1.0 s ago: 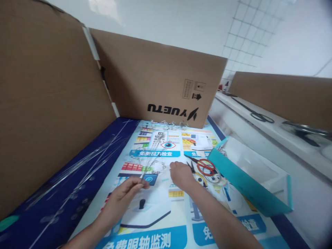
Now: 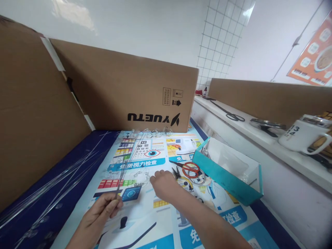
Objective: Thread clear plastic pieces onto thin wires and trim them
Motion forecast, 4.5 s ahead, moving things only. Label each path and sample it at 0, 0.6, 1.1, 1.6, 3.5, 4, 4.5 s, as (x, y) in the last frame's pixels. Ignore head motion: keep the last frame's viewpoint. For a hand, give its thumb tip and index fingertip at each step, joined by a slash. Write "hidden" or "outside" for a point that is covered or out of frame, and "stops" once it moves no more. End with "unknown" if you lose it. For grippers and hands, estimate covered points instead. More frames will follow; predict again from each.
bundle of long thin wires: (123, 166) (143, 168) (136, 166) (133, 165) (148, 184) (142, 205) (133, 236)
red-handled scissors: (187, 168) (187, 168) (186, 168) (187, 167) (175, 155) stops
left hand: (119, 200)/(121, 202) (123, 204)/(126, 202) (121, 199)/(120, 207) (119, 199)/(120, 205) (126, 207)/(130, 207) unknown
right hand: (158, 186)/(156, 183) (198, 166)/(198, 167) (191, 166)/(192, 162) (192, 162)/(192, 158) (191, 167)/(192, 162) (192, 159)/(192, 160) (165, 180)/(168, 180)

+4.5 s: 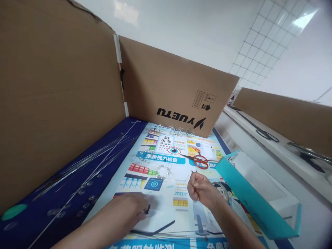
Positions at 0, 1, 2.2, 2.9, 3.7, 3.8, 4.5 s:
short thin wire piece: (196, 174) (171, 189) (174, 189) (171, 190) (172, 191) (172, 191) (169, 197)
left hand: (144, 211)/(145, 216) (171, 190)/(167, 194) (174, 192)/(171, 193) (172, 193)/(169, 195) (172, 190)/(170, 193) (173, 192)/(170, 194) (170, 199)/(165, 204)
right hand: (194, 184)/(195, 185) (173, 193)/(173, 192) (175, 188)/(175, 191) (174, 186)/(173, 191) (174, 187)/(174, 191) (173, 187)/(174, 192) (171, 197)/(172, 199)

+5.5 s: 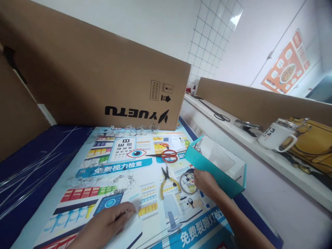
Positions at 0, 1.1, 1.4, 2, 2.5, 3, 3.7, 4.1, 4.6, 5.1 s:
coil of silver wire: (189, 183) (189, 202) stops
short thin wire piece: (136, 210) (135, 205) (134, 205) (134, 206) (135, 205) (133, 204) stops
left hand: (134, 210)/(134, 218) (135, 211)/(128, 221) (134, 210)/(129, 220) (131, 209)/(128, 219) (131, 208)/(129, 216) stops
right hand: (198, 178)/(198, 179) (205, 182)/(203, 183) (200, 180)/(201, 179) (193, 182)/(192, 178) (183, 187)/(183, 184) (175, 205)/(173, 201) (173, 167)/(174, 168) (174, 169)/(176, 168) stops

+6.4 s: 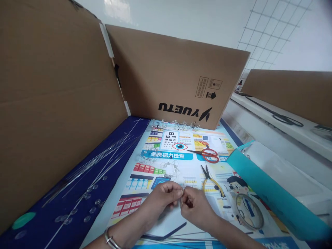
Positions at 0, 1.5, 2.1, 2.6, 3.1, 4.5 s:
left hand: (183, 192)/(182, 197) (183, 199)/(182, 204) (175, 194)/(177, 200) (173, 195)/(177, 200) (176, 192)/(174, 199) (179, 196)/(185, 196)
right hand: (185, 204)/(184, 205) (185, 190)/(180, 192) (186, 193)/(180, 190) (189, 197)/(181, 194) (187, 192)/(183, 194) (188, 191)/(182, 193)

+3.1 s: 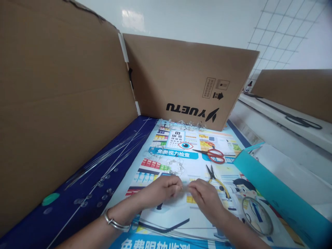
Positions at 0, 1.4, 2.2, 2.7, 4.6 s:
left hand: (180, 188)/(178, 195) (183, 193)/(189, 194) (182, 194)/(185, 197) (181, 198)/(184, 201) (181, 192)/(185, 195)
right hand: (191, 190)/(187, 191) (192, 187)/(186, 189) (189, 189)/(184, 192) (188, 189)/(186, 192) (192, 183)/(194, 189)

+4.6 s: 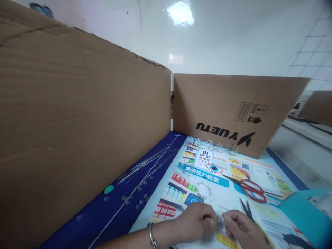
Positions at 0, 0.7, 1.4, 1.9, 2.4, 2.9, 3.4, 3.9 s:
short thin wire piece: (220, 221) (215, 222) (216, 229) (221, 224) (219, 221) (213, 229) (212, 229) (212, 221)
left hand: (211, 225)/(215, 229) (204, 224)/(204, 230) (208, 230)/(213, 240) (212, 224)/(210, 228) (214, 223)/(211, 227) (221, 223)/(216, 227) (218, 219)/(213, 221) (216, 208)/(212, 212)
right hand: (224, 217)/(226, 226) (223, 232)/(224, 242) (222, 233)/(219, 235) (245, 232)/(248, 238) (239, 238)/(236, 237) (224, 235)/(223, 240) (222, 234)/(219, 237) (217, 233)/(223, 243)

